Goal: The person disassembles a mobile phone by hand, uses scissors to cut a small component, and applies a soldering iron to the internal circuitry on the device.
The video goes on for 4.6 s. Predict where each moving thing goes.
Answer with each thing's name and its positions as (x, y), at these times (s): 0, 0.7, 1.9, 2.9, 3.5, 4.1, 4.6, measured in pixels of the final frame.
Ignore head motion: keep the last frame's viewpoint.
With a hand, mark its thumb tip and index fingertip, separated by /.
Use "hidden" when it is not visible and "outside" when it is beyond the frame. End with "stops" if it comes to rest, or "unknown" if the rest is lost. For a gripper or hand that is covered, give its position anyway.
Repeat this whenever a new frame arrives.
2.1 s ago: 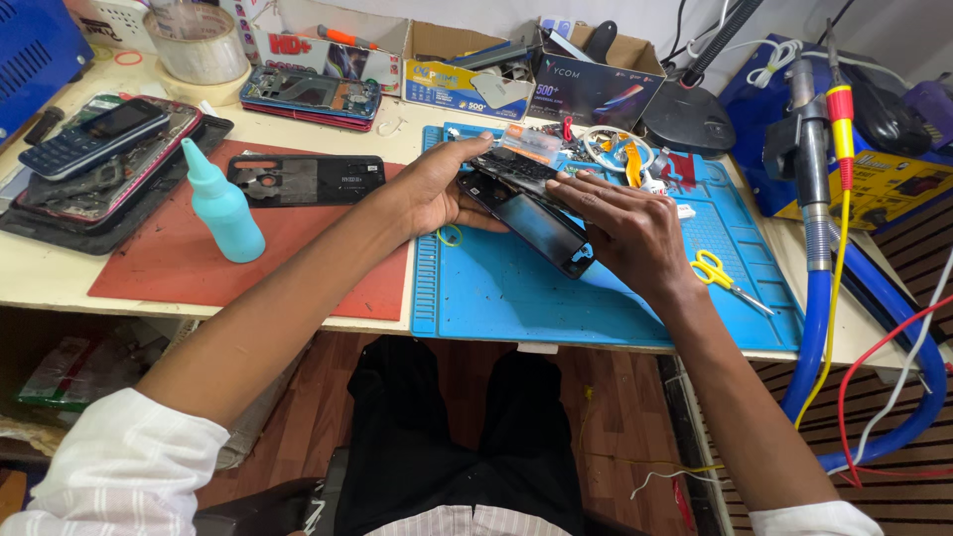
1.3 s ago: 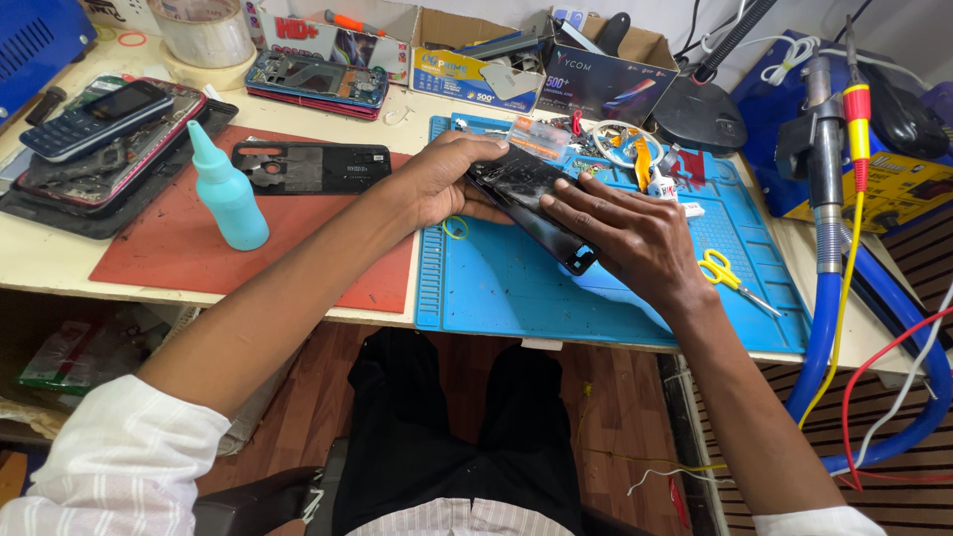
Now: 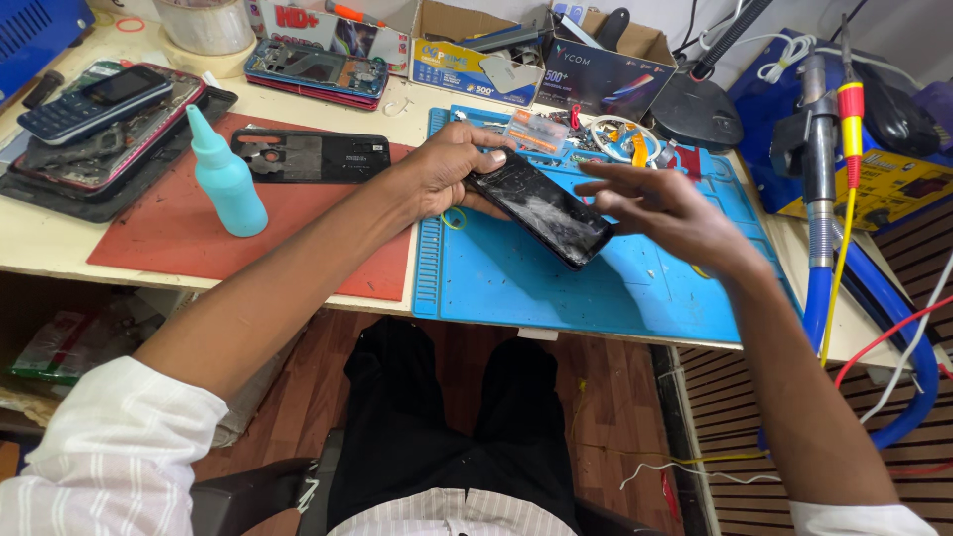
black smartphone without back cover: (542, 207) (532, 195) (534, 177) (544, 175) stops
left hand: (504, 154)/(516, 151) (504, 146)/(519, 144) (507, 151)/(508, 128) (511, 155)/(509, 118) (524, 160)/(520, 145) (527, 155)/(517, 140) (525, 163)/(520, 148)
right hand: (598, 202)/(580, 164) (533, 225)/(522, 190) (530, 214)/(531, 188) (579, 177)/(580, 146) (571, 176)/(573, 148) (580, 174)/(589, 155) (551, 178)/(570, 161)

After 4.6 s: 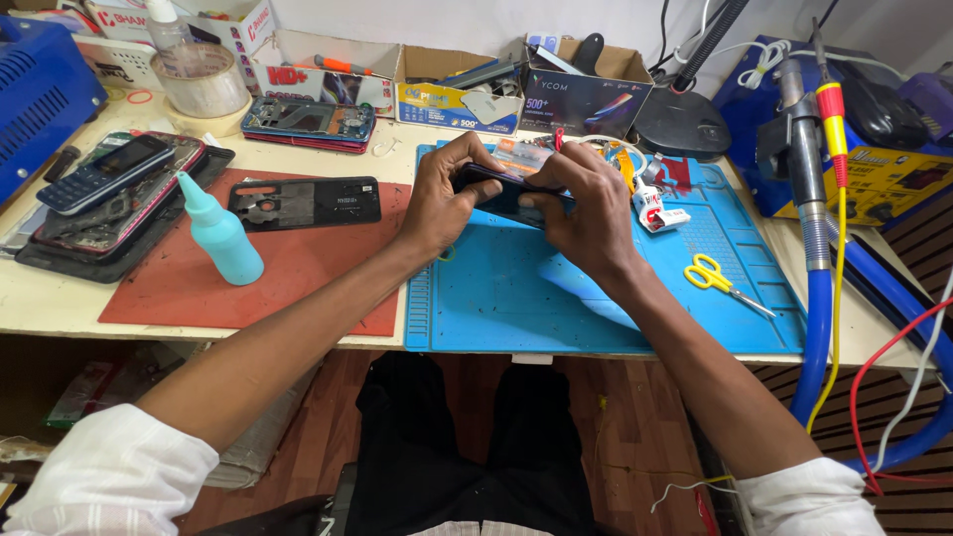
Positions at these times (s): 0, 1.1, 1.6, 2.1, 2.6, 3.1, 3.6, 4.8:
black smartphone without back cover: (514, 194) (539, 212) (524, 193) (516, 192) (507, 190) (506, 191) (514, 193) (499, 205)
left hand: (502, 188)/(494, 175) (501, 217)/(513, 198) (461, 164)/(484, 162) (456, 135)/(458, 100) (493, 152)/(491, 122) (491, 155)/(476, 127) (493, 154)/(508, 139) (454, 111)/(524, 123)
right hand: (526, 201)/(541, 184) (563, 218)/(575, 209) (548, 262)/(562, 228) (519, 185)/(532, 163) (513, 187)/(518, 158) (506, 193)/(516, 154) (509, 184)/(522, 152) (506, 184)/(500, 163)

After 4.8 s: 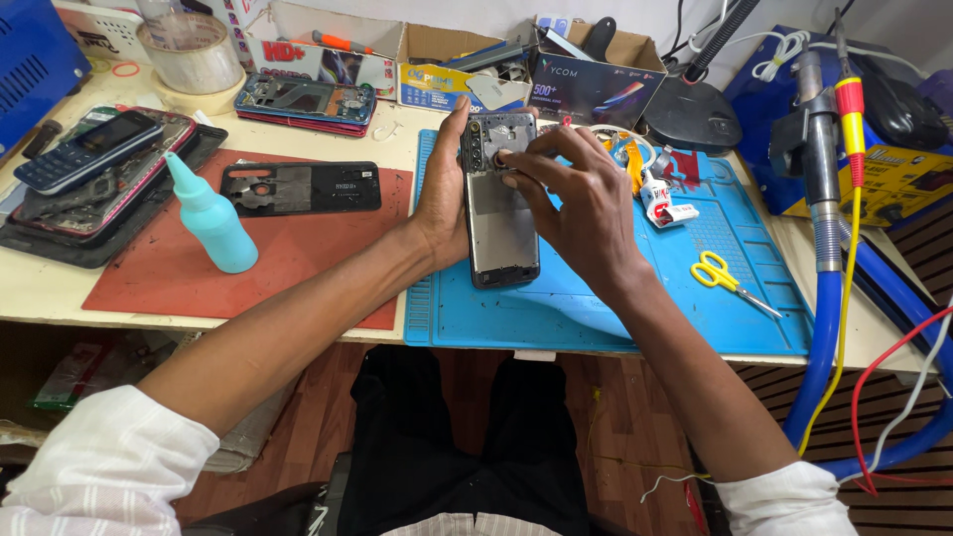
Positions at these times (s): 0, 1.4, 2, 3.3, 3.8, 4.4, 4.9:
black smartphone without back cover: (502, 199) (496, 201) (498, 201) (487, 190) (480, 187) (479, 230) (478, 236)
left hand: (456, 99)/(529, 113) (448, 99)/(526, 111) (449, 100)/(527, 114) (484, 115)/(520, 105) (479, 109)/(501, 131) (530, 174)/(535, 201) (532, 203)/(536, 227)
right hand: (509, 178)/(504, 156) (506, 172)/(502, 156) (510, 181)/(501, 160) (533, 159)/(531, 141) (502, 185)/(518, 172) (530, 198)/(527, 171) (539, 221)/(538, 193)

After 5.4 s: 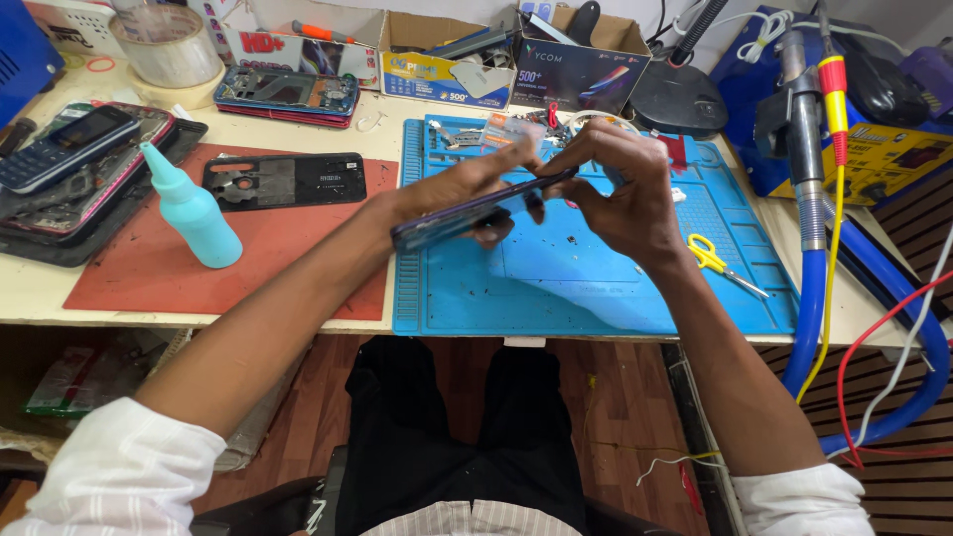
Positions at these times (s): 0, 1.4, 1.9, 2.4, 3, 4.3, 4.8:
black smartphone without back cover: (484, 208) (552, 166) (558, 160) (561, 167) (488, 143) (522, 175) (526, 179)
left hand: (520, 140)/(546, 190) (527, 194)/(526, 153) (518, 168)/(529, 158) (538, 186)/(551, 160) (517, 178)/(512, 136) (510, 172)/(509, 155) (518, 171)/(511, 150)
right hand: (538, 193)/(546, 168) (579, 171)/(592, 156) (578, 169)/(600, 146) (570, 170)/(595, 151) (509, 149)/(528, 127) (541, 180)/(541, 158) (552, 172)/(548, 161)

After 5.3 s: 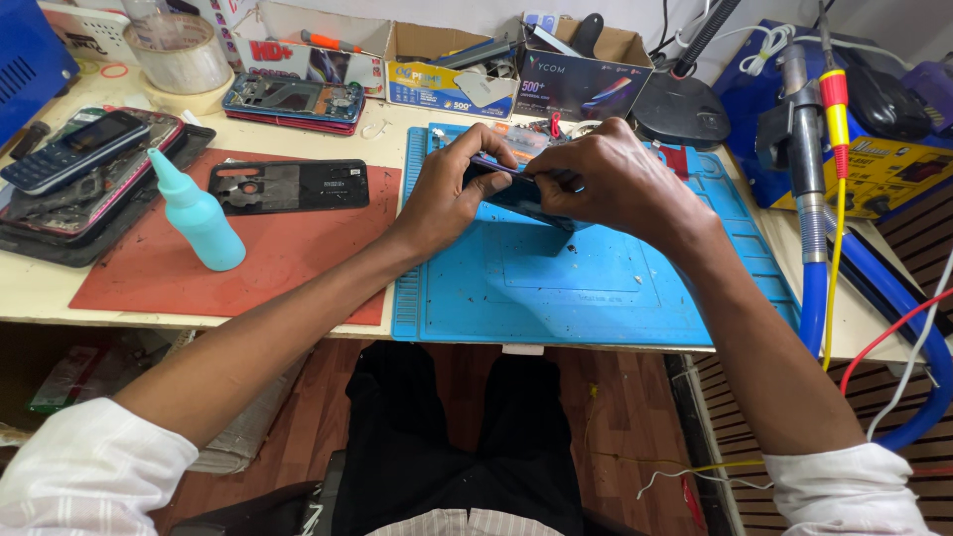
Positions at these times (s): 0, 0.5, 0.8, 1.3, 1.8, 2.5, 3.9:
yellow-handled scissors: (723, 278) (723, 278) (723, 278) (675, 244) (593, 106) (565, 125) (536, 149)
left hand: (514, 184)/(506, 164) (509, 172)/(503, 160) (505, 171)/(498, 160) (501, 169)/(496, 159) (500, 171)/(496, 160) (501, 169)/(495, 158) (500, 177)/(500, 162)
right hand: (549, 187)/(531, 173) (606, 132)/(587, 119) (704, 230)/(691, 208) (655, 246)/(646, 212) (619, 77)/(617, 66) (555, 136)/(578, 118) (552, 155)/(582, 145)

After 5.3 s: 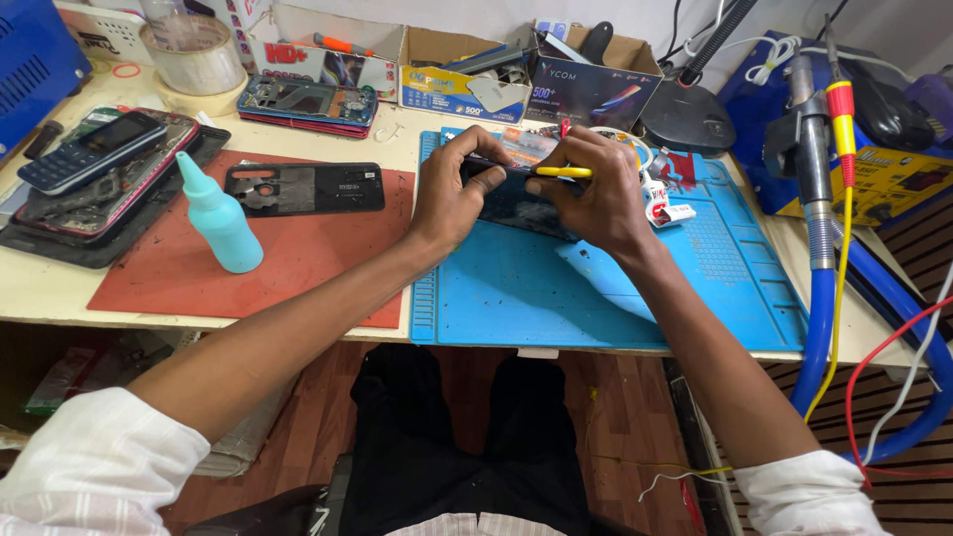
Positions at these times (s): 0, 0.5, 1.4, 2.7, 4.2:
black smartphone without back cover: (521, 201) (524, 201) (530, 208) (558, 167) (538, 175)
yellow-handled scissors: (551, 171) (551, 168) (560, 175) (608, 191) (599, 188)
left hand: (507, 175)/(505, 163) (505, 174)/(509, 162) (527, 199)/(534, 167) (542, 195)/(551, 149) (524, 174)/(517, 152)
right hand: (529, 190)/(547, 173) (528, 188)/(546, 168) (539, 191)/(552, 175) (557, 181)/(583, 157) (552, 198)/(573, 167)

